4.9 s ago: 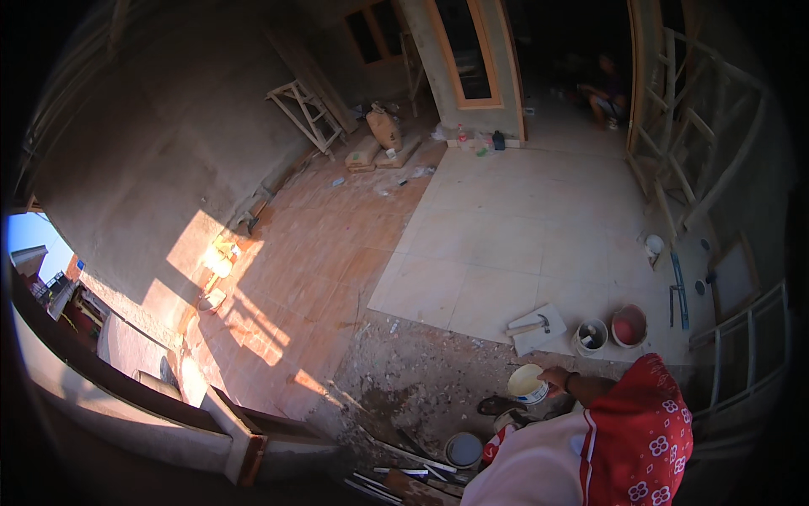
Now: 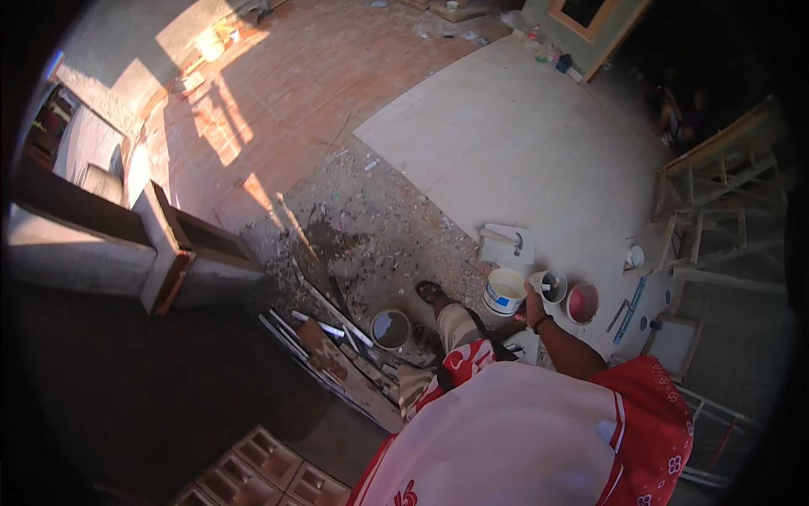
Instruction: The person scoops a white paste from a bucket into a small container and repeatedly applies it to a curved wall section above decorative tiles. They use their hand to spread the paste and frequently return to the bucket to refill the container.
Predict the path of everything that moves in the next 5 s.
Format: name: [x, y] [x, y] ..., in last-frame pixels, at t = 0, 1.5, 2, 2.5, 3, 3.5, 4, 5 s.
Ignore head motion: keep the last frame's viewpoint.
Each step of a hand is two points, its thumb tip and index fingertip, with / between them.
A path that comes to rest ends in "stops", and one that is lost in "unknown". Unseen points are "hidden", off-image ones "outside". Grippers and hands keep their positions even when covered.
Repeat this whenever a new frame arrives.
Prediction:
small white plastic tub with blue label: [504, 291] [403, 330] [408, 333] [403, 335] [368, 309] [301, 317] [334, 303] [376, 307]
right hand: [526, 282]/[516, 291] [402, 334]/[405, 315] [413, 323]/[414, 319] [409, 321]/[398, 320] [378, 293]/[362, 293] [323, 304]/[304, 299] [361, 299]/[345, 282] [408, 312]/[391, 290]

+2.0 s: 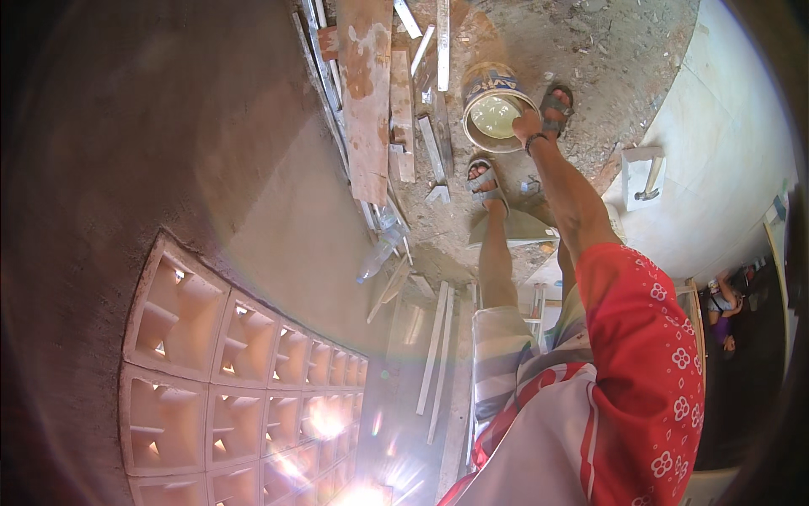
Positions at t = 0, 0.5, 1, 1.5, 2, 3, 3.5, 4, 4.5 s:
small white plastic tub with blue label: [496, 118] [499, 129] [564, 133] [627, 332] [666, 389] [641, 420] [636, 450] outside hidden
right hand: [516, 120]/[519, 112] [526, 129]/[513, 104] [610, 155]/[584, 99] [670, 361]/[704, 273] [662, 401]/[707, 341] [629, 425]/[666, 388] [629, 451]/[671, 418] outside unknown

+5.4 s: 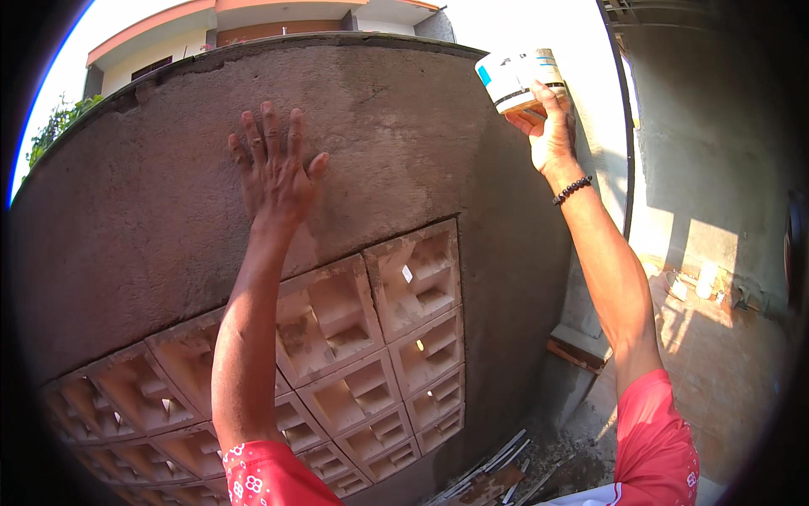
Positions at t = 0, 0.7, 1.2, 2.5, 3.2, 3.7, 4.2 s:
small white plastic tub with blue label: [521, 81] [493, 52] [510, 69] hidden hidden hidden hidden
right hand: [535, 86]/[540, 83] [510, 40]/[502, 51] [522, 52]/[517, 60] [569, 63]/[565, 70] [564, 77]/[569, 86] [564, 87]/[570, 91] [558, 92]/[566, 89]

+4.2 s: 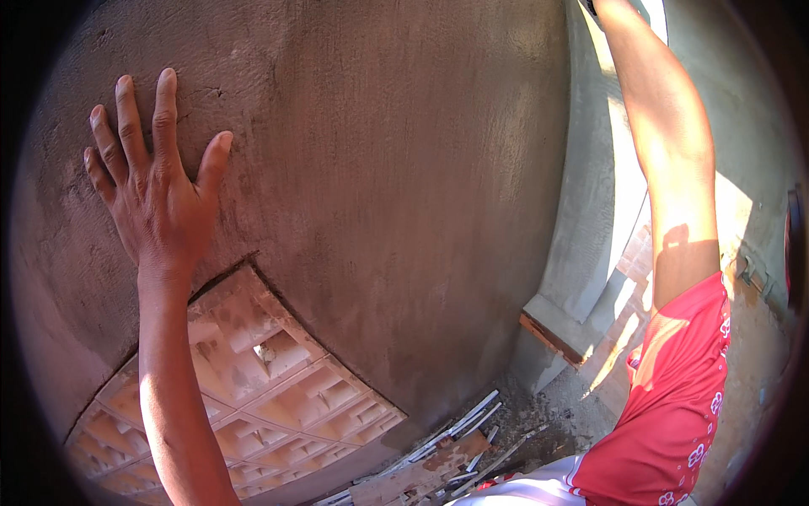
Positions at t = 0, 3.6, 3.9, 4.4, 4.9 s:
small white plastic tub with blue label: hidden [537, 445] outside outside [562, 487]
right hand: outside [543, 452]/[552, 445] outside outside [571, 494]/[578, 488]

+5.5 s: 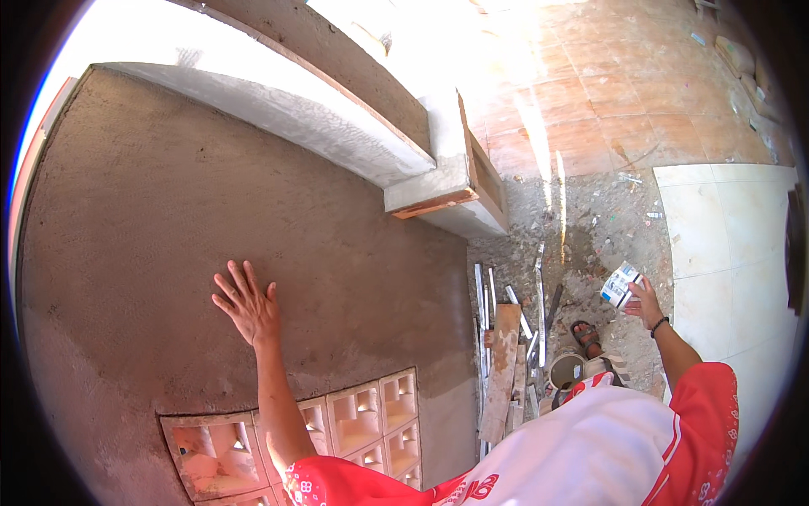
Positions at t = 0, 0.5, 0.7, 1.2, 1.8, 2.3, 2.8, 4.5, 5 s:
small white plastic tub with blue label: [621, 286] [562, 262] [576, 270] [576, 303] [499, 414] [571, 370] [665, 353] [571, 372] [571, 373]
left hand: [273, 284]/[246, 262] [273, 283]/[247, 261] [300, 298]/[277, 274] [521, 353]/[507, 336] [473, 419]/[472, 402] [489, 415]/[476, 390] [384, 424]/[364, 398] unknown
right hand: [631, 285]/[636, 276] [582, 257]/[570, 242] [597, 264]/[579, 247] [604, 291]/[576, 282] [517, 406]/[511, 388] [592, 374]/[582, 355] [681, 352]/[681, 329] [569, 374]/[584, 362] [577, 379]/[584, 367]

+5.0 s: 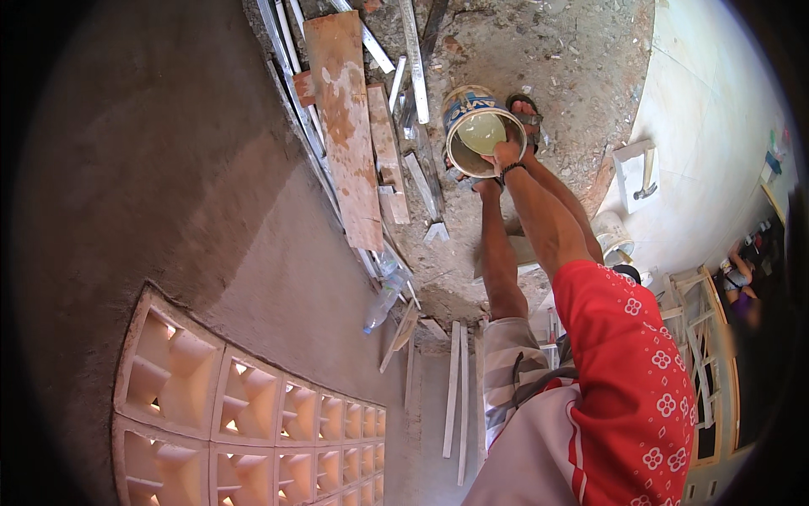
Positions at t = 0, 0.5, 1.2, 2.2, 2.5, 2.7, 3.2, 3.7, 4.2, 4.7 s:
small white plastic tub with blue label: [482, 133] [495, 151] hidden hidden hidden hidden hidden hidden hidden hidden
right hand: [494, 145]/[503, 123] [520, 167]/[513, 133] unknown

